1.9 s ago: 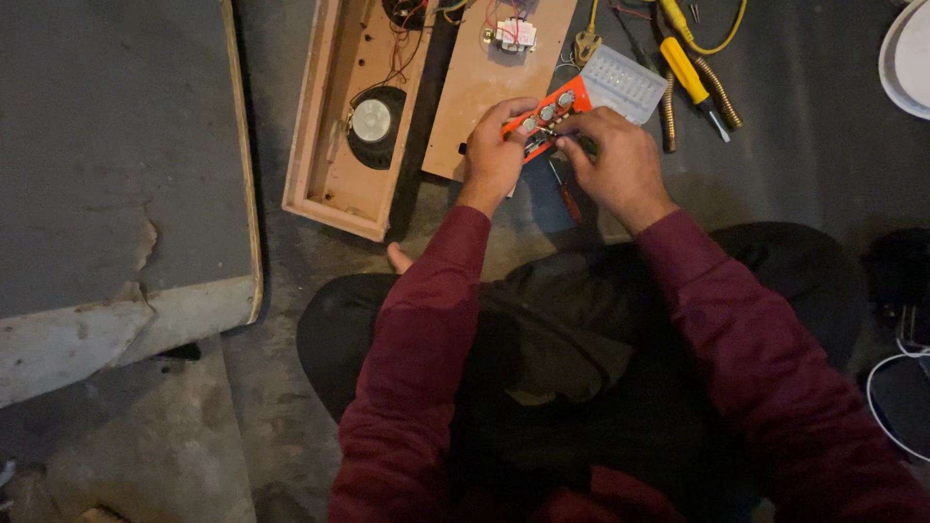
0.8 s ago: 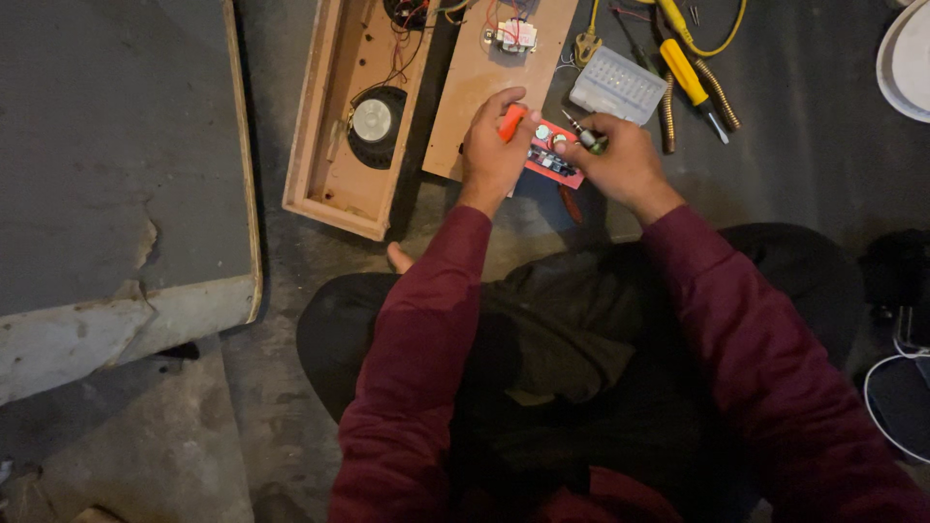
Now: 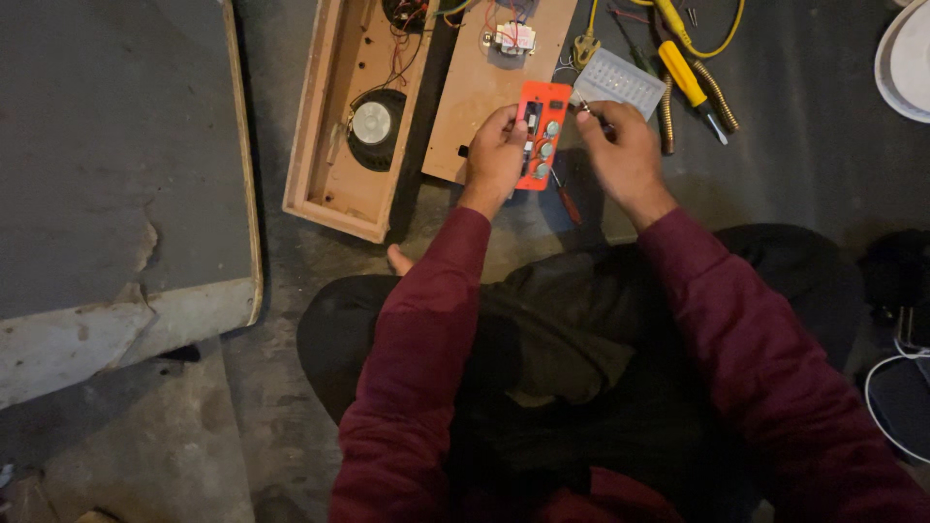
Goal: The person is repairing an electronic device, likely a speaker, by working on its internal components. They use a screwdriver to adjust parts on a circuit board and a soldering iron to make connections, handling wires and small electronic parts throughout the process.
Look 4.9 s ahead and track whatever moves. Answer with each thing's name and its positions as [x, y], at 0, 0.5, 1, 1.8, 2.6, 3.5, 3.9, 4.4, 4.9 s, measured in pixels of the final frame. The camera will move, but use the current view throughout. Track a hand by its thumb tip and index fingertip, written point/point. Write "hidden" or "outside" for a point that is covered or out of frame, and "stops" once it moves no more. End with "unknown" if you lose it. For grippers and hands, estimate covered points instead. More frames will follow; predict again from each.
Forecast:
orange audio control panel: [541, 135] [543, 135] [547, 121] [555, 115] [539, 124] [532, 120] [546, 133] [558, 132] [557, 128]
green-handled screwdriver: [596, 119] [591, 119] [580, 118] [595, 115] [600, 123] [594, 132] [610, 120] [616, 118] [604, 121]
left hand: [523, 123]/[529, 112] [523, 122]/[530, 111] [531, 125]/[536, 110] [529, 139]/[554, 97] [523, 118]/[517, 89] [517, 112]/[539, 102] [522, 122]/[552, 126] [548, 126]/[557, 115] [543, 119]/[556, 105]
right hand: [583, 116]/[585, 108] [578, 122]/[587, 101] [577, 124]/[587, 112] [588, 118]/[585, 110] [582, 117]/[586, 108] [570, 135]/[566, 120] [579, 119]/[588, 91] [587, 115]/[594, 100] [578, 119]/[577, 117]

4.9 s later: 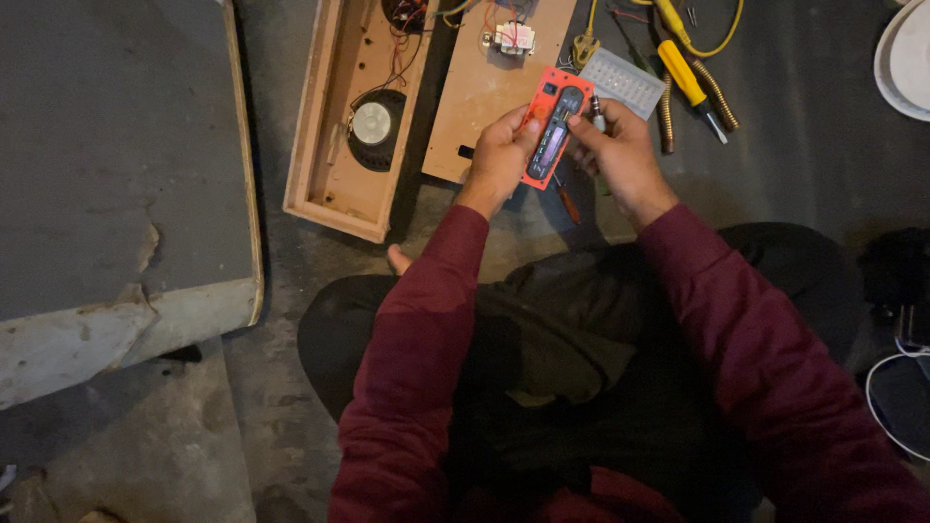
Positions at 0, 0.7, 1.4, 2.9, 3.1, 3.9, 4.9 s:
orange audio control panel: [552, 128] [544, 110] [522, 111] stops
left hand: [538, 120]/[551, 105] [541, 130]/[533, 107] [527, 116]/[514, 100] [514, 105]/[513, 94] stops
right hand: [573, 119]/[572, 117] [580, 118]/[580, 113] [563, 130]/[562, 118] stops

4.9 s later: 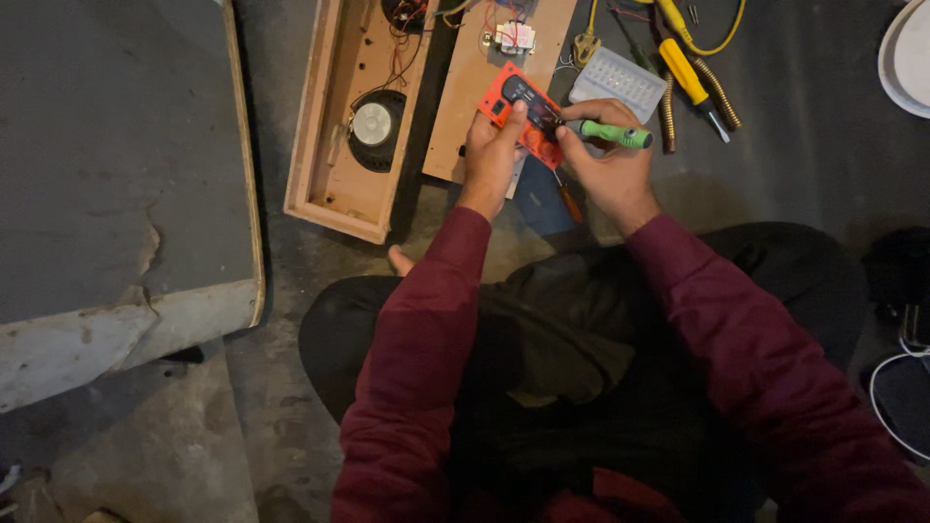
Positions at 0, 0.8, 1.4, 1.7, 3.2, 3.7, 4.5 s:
orange audio control panel: [526, 115] [526, 118] [526, 117] [525, 116] [532, 112] [545, 104] [561, 100]
green-handled screwdriver: [607, 132] [596, 136] [593, 135] [589, 141] [632, 101] [624, 91] [638, 82]
right hand: [561, 132]/[568, 117] [557, 135]/[561, 120] [557, 135]/[562, 119] [556, 138]/[561, 121] [606, 114]/[597, 106] [604, 102]/[593, 114] [616, 90]/[605, 96]

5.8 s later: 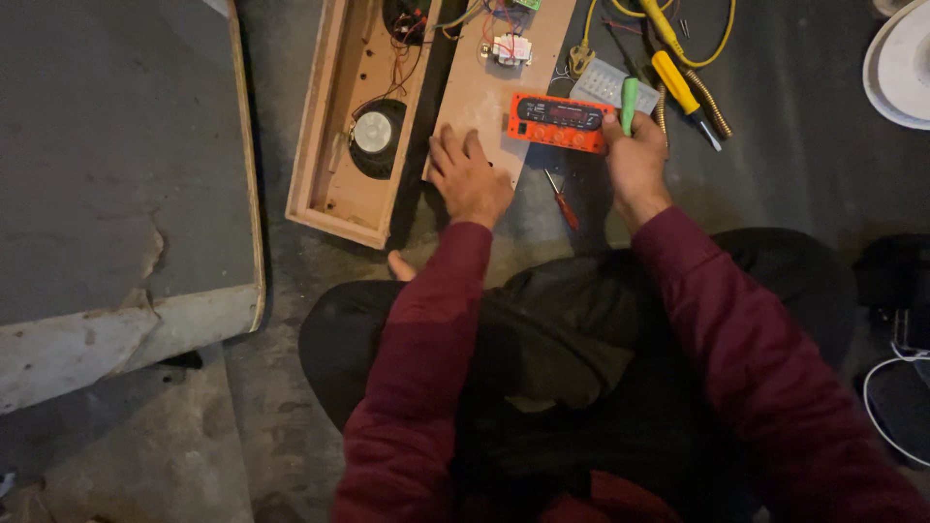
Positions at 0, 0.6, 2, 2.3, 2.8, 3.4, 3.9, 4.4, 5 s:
orange audio control panel: [562, 123] [572, 121] [539, 141] stops
green-handled screwdriver: [629, 106] [641, 105] [584, 126] [555, 135] [497, 152] [443, 163] [431, 163] [426, 168] [429, 173]
wooden back panel: [490, 81] [493, 80] [466, 97] [470, 104] [431, 88] [364, 99] [354, 94] stops
left hand: [505, 174]/[469, 126] [521, 199]/[506, 125] [416, 150]/[424, 155] [422, 166]/[427, 160] [372, 163]/[385, 158] [306, 185]/[325, 179] [301, 183]/[320, 188] [278, 156]/[283, 160] [255, 158]/[261, 154]
right hand: [608, 119]/[602, 124] [619, 115]/[610, 119] [563, 144]/[583, 133] [515, 182]/[504, 188] [501, 146]/[485, 154] [416, 184]/[418, 177] [404, 184]/[405, 175] [397, 188]/[403, 176] [401, 188]/[414, 180]

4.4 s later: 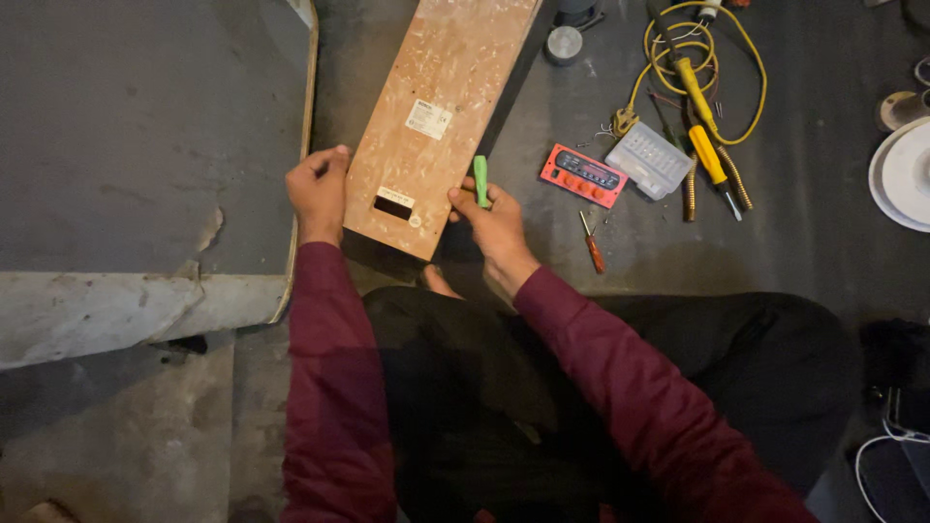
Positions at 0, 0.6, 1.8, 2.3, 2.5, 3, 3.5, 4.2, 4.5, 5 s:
green-handled screwdriver: [481, 182] [480, 187] [453, 198] [435, 220] [430, 224] [439, 219] [445, 223] [467, 221] [498, 211] [526, 187]
wooden back panel: [440, 102] [440, 102] [436, 109] [434, 107] [432, 109] [439, 104] [443, 108] [463, 113] [484, 123] [532, 132]
wooden speaker cabinet: [501, 105] [501, 105] [452, 124] [446, 120] [442, 122] [444, 119] [445, 122] [451, 122] [424, 104] [479, 117]
left hand: [343, 149]/[344, 154] [312, 149]/[317, 147] [390, 147]/[367, 122] [348, 149]/[345, 152] [346, 155]/[346, 162] [372, 156]/[362, 143] [375, 149]/[364, 151] [393, 163]/[377, 152] [425, 170]/[405, 163] [486, 189]/[470, 169]
right hand: [454, 194]/[457, 186] [454, 196]/[463, 191] [422, 214]/[444, 219] [405, 254]/[435, 206] [405, 259]/[425, 210] [428, 228]/[435, 199] [433, 228]/[450, 200] [461, 233]/[478, 192] [488, 214]/[499, 187] [499, 192]/[513, 174]

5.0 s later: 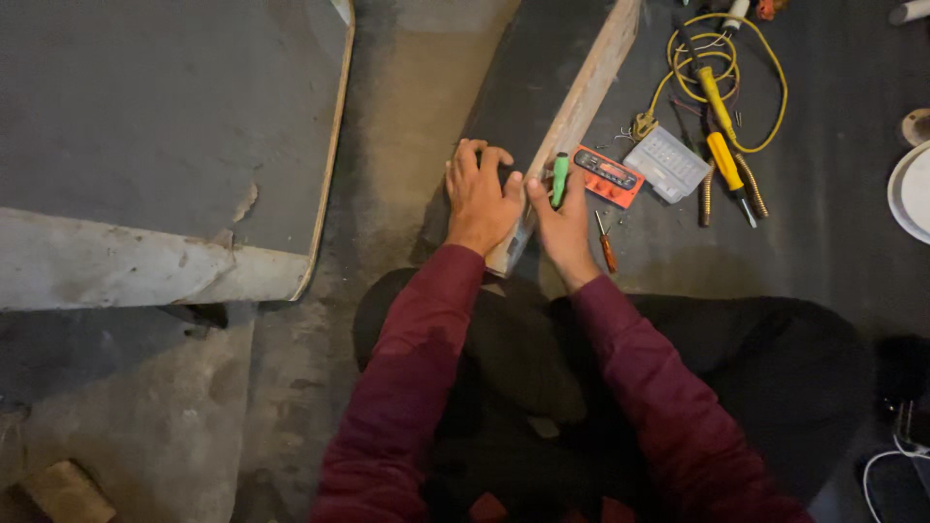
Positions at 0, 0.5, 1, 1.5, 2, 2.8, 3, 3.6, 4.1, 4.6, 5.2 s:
green-handled screwdriver: [559, 179] [568, 182] [584, 177] [615, 181] [654, 200] [638, 166] [623, 157] [647, 149] [633, 154] [631, 156] [629, 170]
wooden back panel: [571, 123] [578, 121] [581, 123] [606, 140] [609, 165] [610, 158] [611, 159] [615, 153] [613, 157] [613, 162] [610, 165]
wooden speaker cabinet: [520, 105] [535, 106] [535, 105] [530, 106] [508, 122] stops
small white transformer: hidden hidden hidden hidden [589, 155] [602, 155] [597, 152] [605, 149] [598, 154] [597, 160] [594, 177]
left hand: [519, 178]/[504, 157] [542, 194]/[483, 130] [544, 215]/[491, 126] [527, 200]/[481, 121] [496, 187]/[456, 118] [563, 175]/[576, 138] [582, 175]/[583, 160] [583, 167]/[593, 138] [573, 167]/[581, 145] [556, 176]/[569, 165] [572, 187]/[578, 163]
right hand: [532, 182]/[548, 164] [536, 185]/[556, 162] [543, 185]/[575, 158] [588, 199]/[613, 169] [626, 206]/[644, 198] [605, 169]/[635, 159] [600, 168]/[623, 150] [630, 160]/[632, 150] [624, 169]/[622, 158] [613, 170]/[618, 156] [617, 187]/[623, 180]

